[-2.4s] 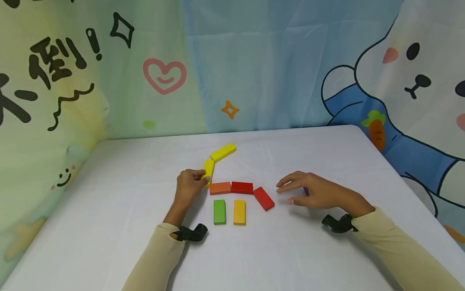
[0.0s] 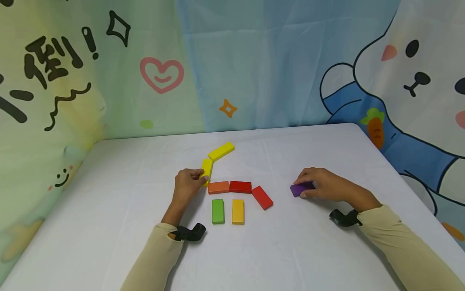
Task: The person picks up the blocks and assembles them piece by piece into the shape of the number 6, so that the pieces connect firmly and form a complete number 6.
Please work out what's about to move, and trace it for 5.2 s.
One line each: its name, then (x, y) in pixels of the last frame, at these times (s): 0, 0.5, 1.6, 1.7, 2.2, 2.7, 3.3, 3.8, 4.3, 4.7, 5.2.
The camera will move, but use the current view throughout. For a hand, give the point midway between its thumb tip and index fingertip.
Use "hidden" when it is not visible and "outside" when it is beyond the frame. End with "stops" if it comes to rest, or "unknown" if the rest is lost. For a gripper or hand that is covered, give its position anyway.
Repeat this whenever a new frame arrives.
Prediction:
purple block: (302, 189) (297, 187) (274, 204) (270, 207) (265, 216) (261, 221) (262, 223) (262, 223) (261, 224) (261, 224) (259, 228)
right hand: (301, 190) (296, 189) (273, 204) (271, 207) (265, 216) (262, 222) (263, 224) (263, 223) (263, 224) (263, 224) (261, 212)

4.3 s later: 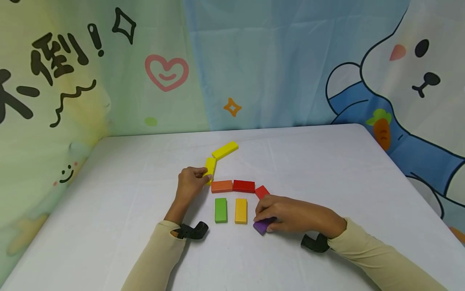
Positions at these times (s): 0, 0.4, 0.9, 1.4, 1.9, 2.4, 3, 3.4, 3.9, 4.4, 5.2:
green block: (221, 210) (221, 210) (221, 210) (221, 210) (221, 210) (222, 211) (223, 211) (217, 211) (213, 212) (209, 206) (205, 197)
left hand: (215, 171) (215, 171) (215, 172) (211, 178) (228, 196) (232, 201) (233, 199) (227, 197) (223, 198) (216, 192) (210, 184)
right hand: (266, 225) (266, 224) (265, 212) (257, 202) (249, 204) (248, 203) (243, 207) (242, 208) (245, 209) (246, 211) (237, 208)

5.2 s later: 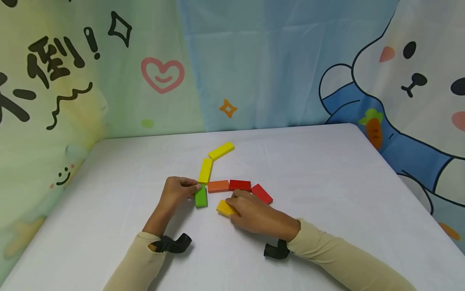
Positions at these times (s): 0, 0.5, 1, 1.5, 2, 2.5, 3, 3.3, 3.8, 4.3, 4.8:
golden-yellow block: (228, 209) (223, 212) (218, 213) (214, 215) (210, 216) stops
right hand: (233, 207) (229, 210) (225, 211) (222, 216) (219, 217) (218, 218) (219, 218) (218, 217) (217, 217) (222, 207) (248, 209)

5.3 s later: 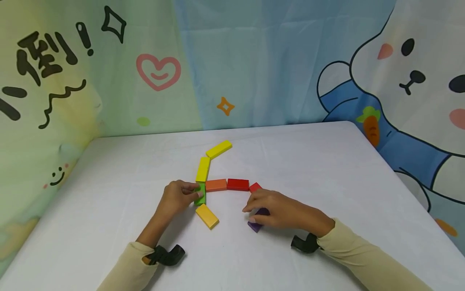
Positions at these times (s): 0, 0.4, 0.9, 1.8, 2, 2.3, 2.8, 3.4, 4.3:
purple block: (259, 220) (259, 218) (257, 218) (258, 221) (257, 221) (258, 220) (258, 222) (254, 223) (234, 223)
left hand: (207, 190) (209, 194) (211, 195) stops
right hand: (253, 215) (255, 222) (255, 224) (257, 226) (257, 226) (258, 222) (259, 224) (254, 225) (234, 224)

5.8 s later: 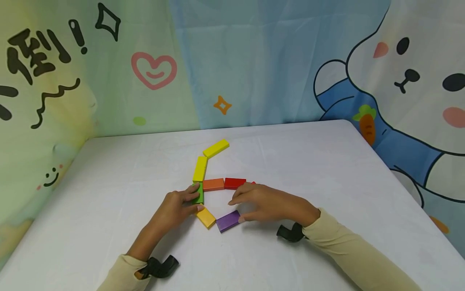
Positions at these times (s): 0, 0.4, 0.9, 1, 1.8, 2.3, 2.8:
red block: (254, 184) (254, 184) (257, 193) (257, 193) (258, 195) (256, 196) (249, 200)
right hand: (240, 211) (256, 199) (261, 192) (261, 193) (259, 196) (257, 194) (252, 198)

